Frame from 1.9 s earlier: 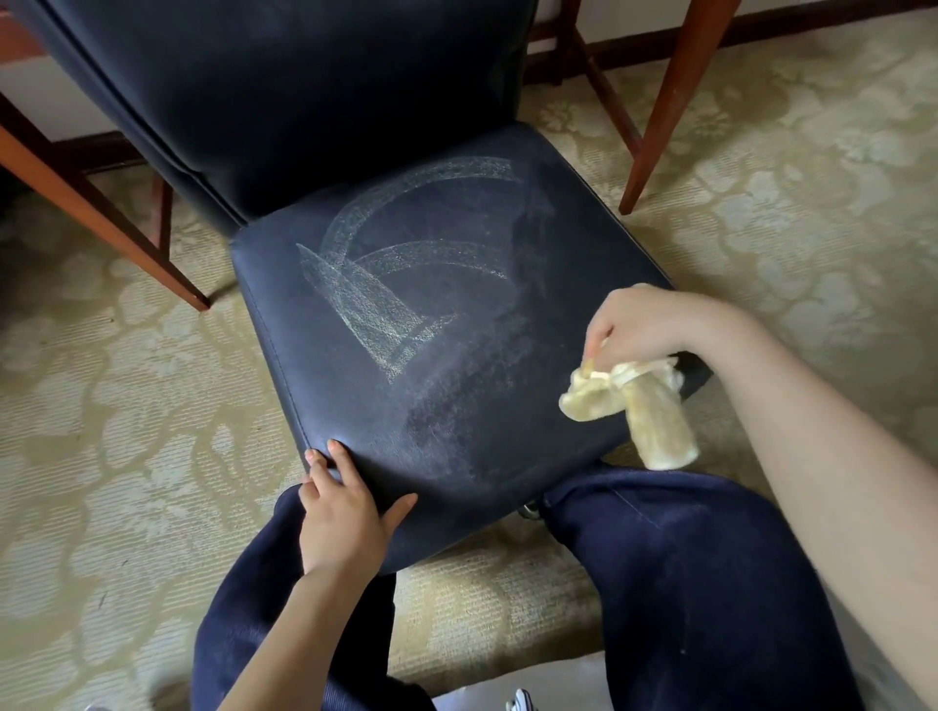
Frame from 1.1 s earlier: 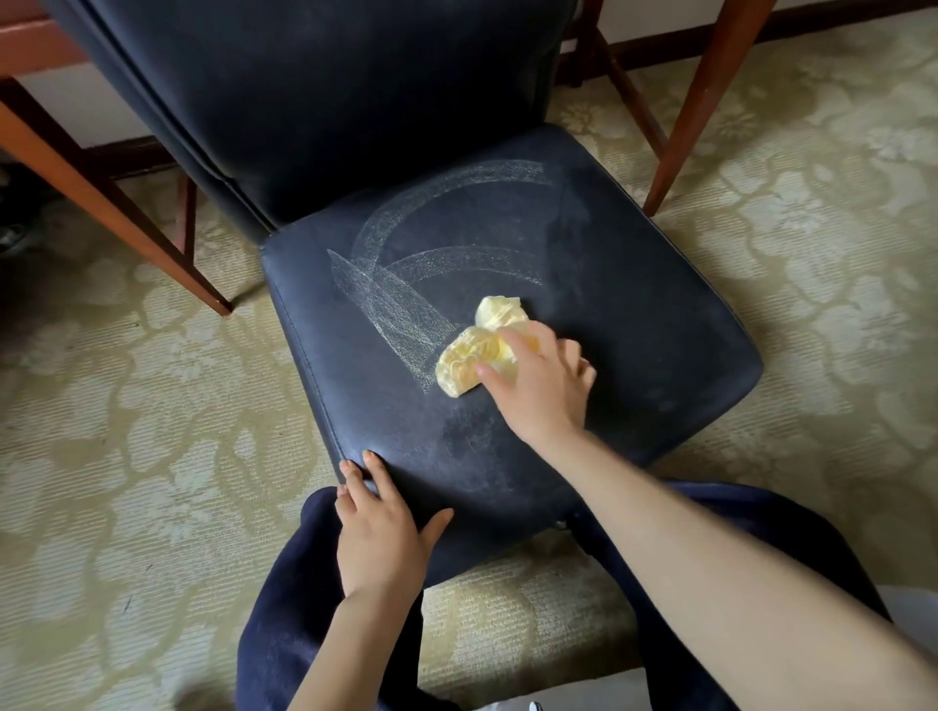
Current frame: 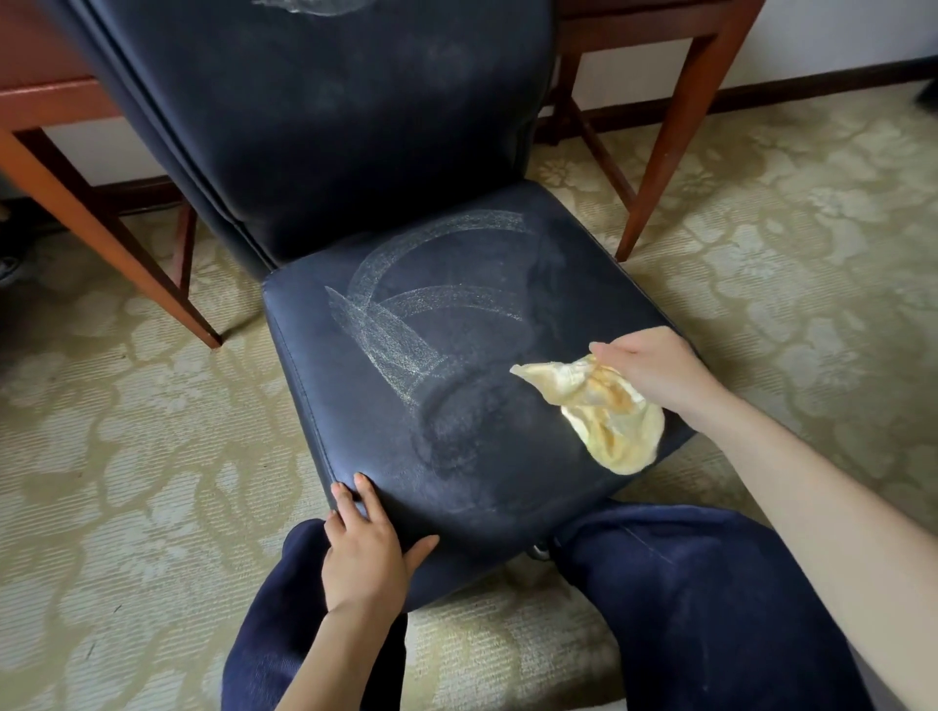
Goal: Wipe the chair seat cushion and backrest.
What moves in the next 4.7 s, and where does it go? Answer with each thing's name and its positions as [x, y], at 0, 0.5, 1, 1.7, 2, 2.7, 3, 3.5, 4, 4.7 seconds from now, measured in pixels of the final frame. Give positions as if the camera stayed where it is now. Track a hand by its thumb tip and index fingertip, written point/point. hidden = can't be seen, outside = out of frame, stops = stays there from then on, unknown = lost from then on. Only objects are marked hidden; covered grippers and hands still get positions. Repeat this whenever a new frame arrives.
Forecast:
yellow cleaning cloth: [604, 409] [574, 367] [542, 385] [502, 448] [654, 365] [394, 444] [488, 450] [667, 383] [533, 497] [671, 341]
left hand: [435, 530]/[355, 469] [437, 528]/[356, 467] [436, 528]/[357, 468] [439, 532]/[355, 471] [440, 534]/[354, 477] [433, 535]/[361, 477] [405, 538]/[358, 468] [406, 544]/[360, 476] [399, 547]/[356, 472] [412, 549]/[364, 476]
right hand: [590, 347]/[613, 382] [584, 315]/[588, 291] [542, 372]/[561, 332] [520, 458]/[515, 441] [649, 377]/[658, 365] [406, 472]/[377, 449] [510, 479]/[488, 449] [657, 411]/[667, 379] [568, 550]/[536, 491] [665, 342]/[674, 322]

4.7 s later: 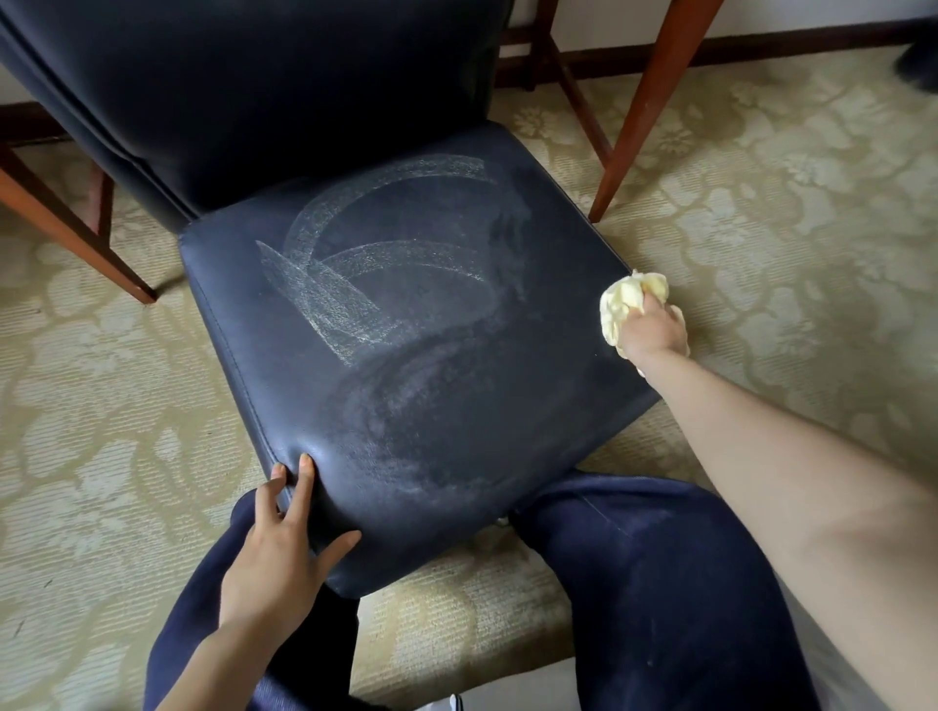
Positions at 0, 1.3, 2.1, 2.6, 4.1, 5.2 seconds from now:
yellow cleaning cloth: [638, 309] [382, 520] [330, 451] [365, 479] [480, 298] [436, 453]
black leather swivel chair: [407, 286] [407, 286] [407, 286] [407, 286] [406, 291] [380, 290]
left hand: [354, 531]/[301, 454] [304, 491]/[307, 490] [304, 495]/[244, 384] [307, 500]/[267, 378] [235, 447]/[274, 373] [328, 475]/[333, 420]
right hand: [632, 310]/[642, 289] [413, 517]/[372, 514] [340, 470]/[305, 443] [392, 468]/[355, 452] [480, 314]/[478, 297] [452, 480]/[427, 448]

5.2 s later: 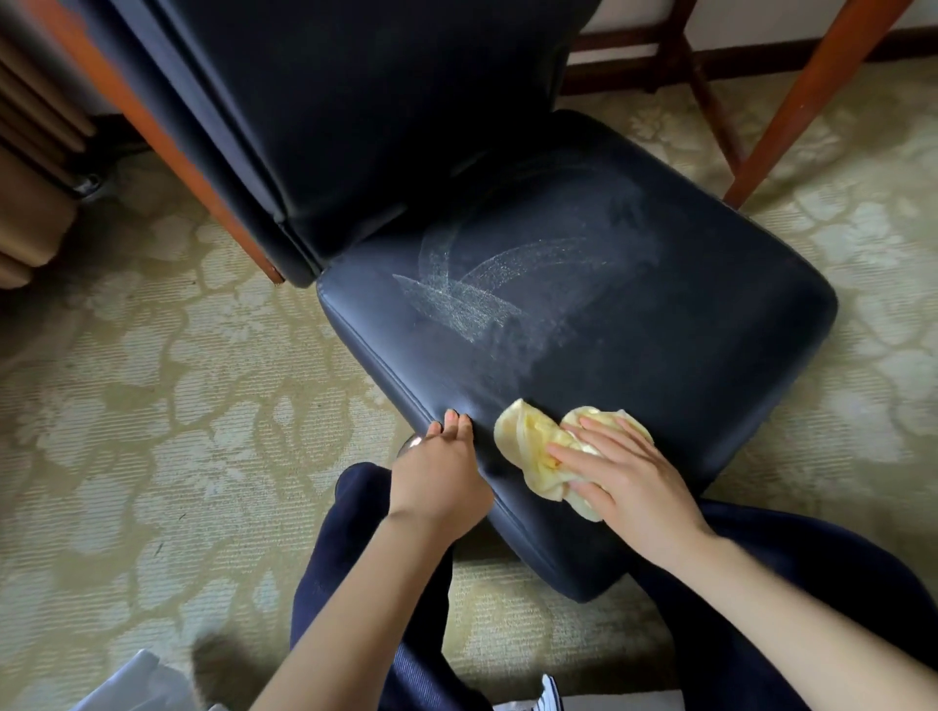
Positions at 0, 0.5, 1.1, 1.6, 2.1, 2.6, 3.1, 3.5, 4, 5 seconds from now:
yellow cleaning cloth: [563, 453] [584, 306] [487, 388] [588, 300] [535, 312] [525, 401] [632, 251] [618, 221] [558, 366] [423, 300]
black leather swivel chair: [520, 286] [501, 282] [510, 276] [508, 275] [508, 275] [508, 275] [501, 274] [499, 276] [507, 281] [503, 263]
left hand: [461, 458]/[464, 406] [469, 394]/[388, 313] [452, 404]/[382, 321] [461, 401]/[385, 319] [459, 399]/[384, 316] [493, 405]/[462, 291] [557, 430]/[551, 306] [556, 438]/[537, 329] [452, 344]/[395, 329] [399, 355]/[351, 350]
right hand: [576, 482]/[555, 446] [589, 308]/[579, 284] [493, 415]/[471, 394] [609, 309]/[593, 294] [546, 341]/[520, 307] [550, 421]/[517, 400] [646, 267]/[632, 237] [610, 243]/[601, 210] [565, 407]/[540, 366] [426, 325]/[402, 294]

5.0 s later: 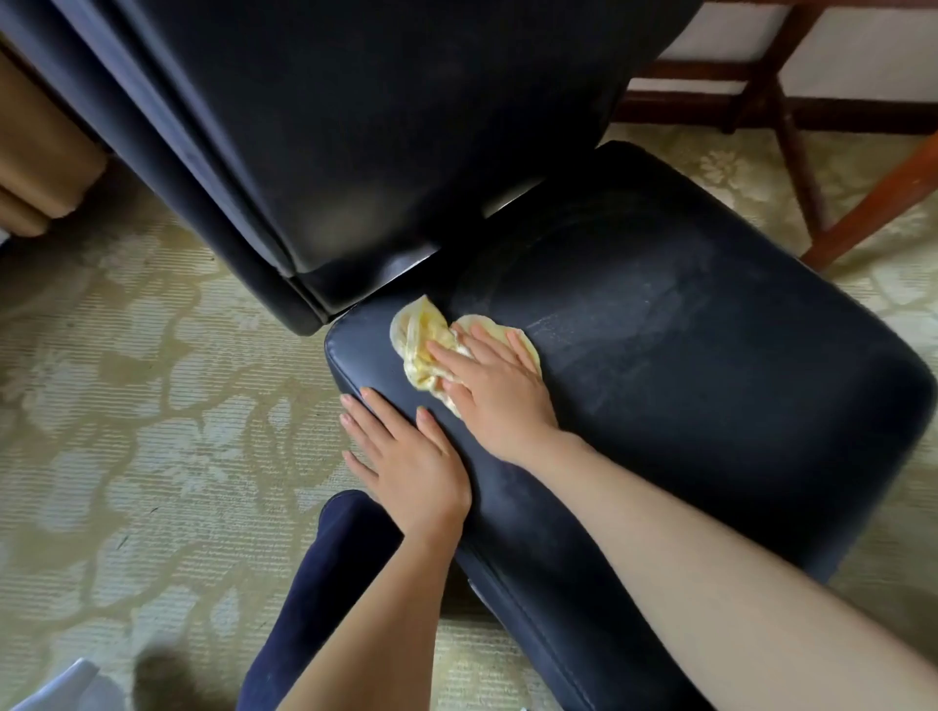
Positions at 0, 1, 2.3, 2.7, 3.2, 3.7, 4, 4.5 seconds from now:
yellow cleaning cloth: [451, 352] [656, 279] [696, 264] [611, 268] [518, 430] [734, 277] [589, 337] [555, 346]
left hand: [413, 413]/[358, 395] [419, 414]/[366, 396] [416, 408]/[364, 388] [415, 406]/[363, 384] stops
right hand: [450, 383]/[428, 341] [645, 296]/[644, 262] [686, 271]/[689, 285] [604, 290]/[594, 269] [551, 442]/[504, 419] [759, 279]/[724, 230] [555, 357]/[547, 293] [526, 403]/[517, 372]

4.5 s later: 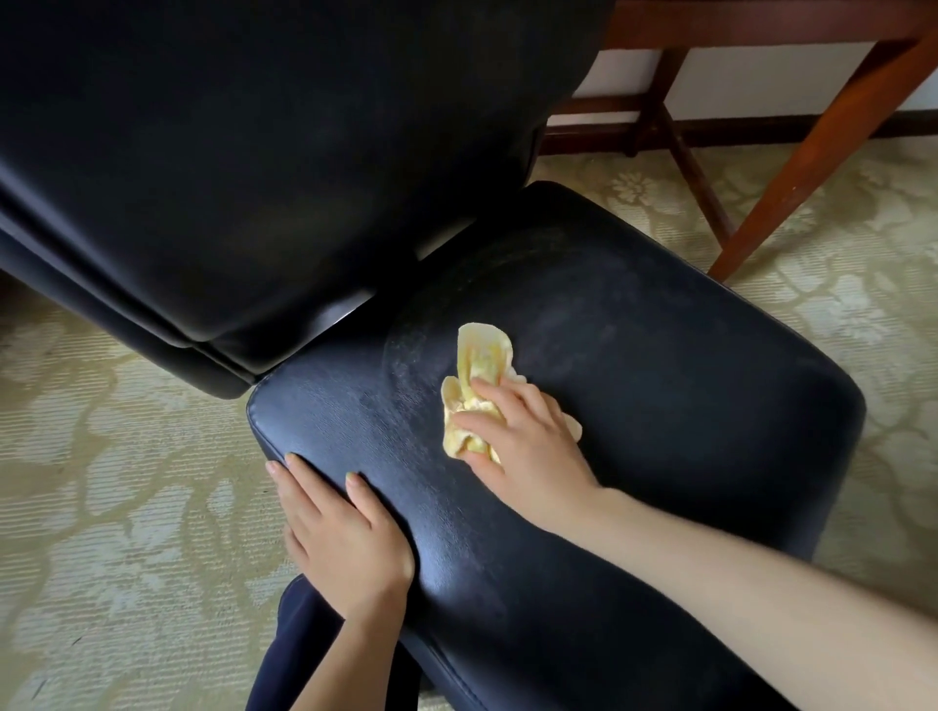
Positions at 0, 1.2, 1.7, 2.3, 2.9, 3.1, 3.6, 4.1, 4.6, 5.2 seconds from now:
yellow cleaning cloth: [490, 396] [418, 430] [559, 270] [550, 224] [438, 377] [516, 341] [682, 272] [538, 414] [609, 249] [564, 245]
left hand: [348, 479]/[291, 462] [352, 445]/[309, 420] [389, 380]/[348, 342] [385, 387]/[350, 346] [383, 384]/[340, 348] [387, 387]/[343, 351] [390, 385]/[348, 351] [385, 390]/[345, 352] [379, 393]/[339, 351] [380, 402]/[339, 347]
right hand: [468, 461]/[455, 429] [444, 478]/[406, 453] [561, 291]/[545, 268] [528, 240]/[520, 226] [468, 411]/[437, 400] [545, 368]/[515, 364] [674, 278]/[665, 264] [556, 447]/[533, 452] [608, 271]/[581, 243] [557, 260]/[536, 242]

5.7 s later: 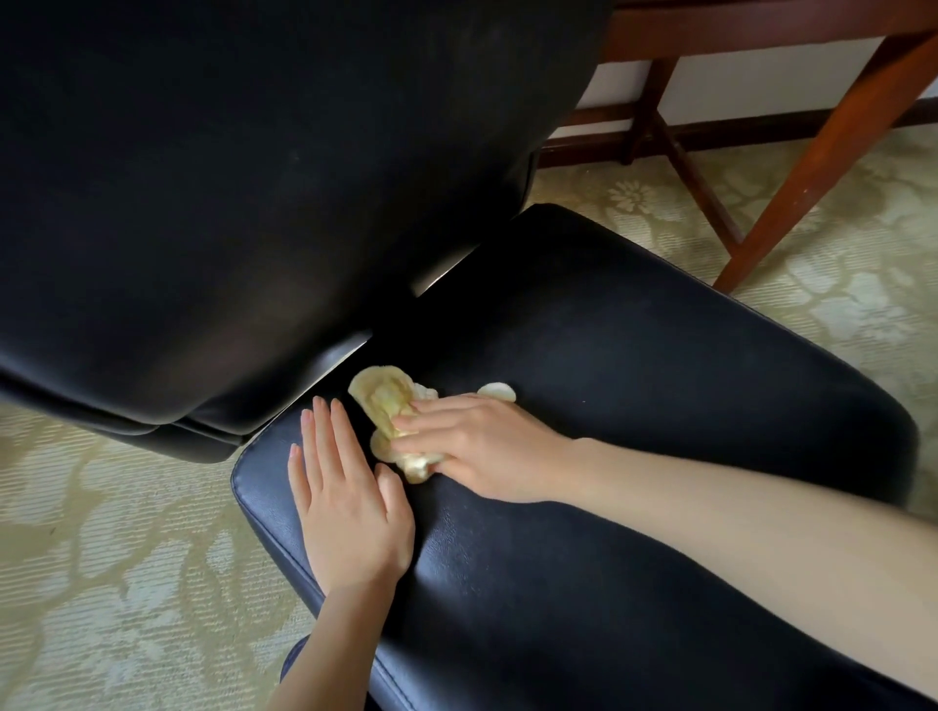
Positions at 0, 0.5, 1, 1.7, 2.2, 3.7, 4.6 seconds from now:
yellow cleaning cloth: [407, 419] [552, 309] [574, 229] [443, 399] [578, 288] [347, 522] [424, 353]
left hand: [373, 465]/[328, 406] [375, 468]/[328, 408] [377, 466]/[331, 406] [371, 471]/[336, 413] [370, 473]/[340, 416] [324, 598]/[262, 571] [341, 574]/[273, 564]
right hand: [440, 457]/[410, 443] [567, 339]/[537, 319] [566, 240]/[559, 234] [469, 433]/[447, 446] [595, 317]/[563, 296] [394, 555]/[326, 548] [432, 393]/[405, 396]

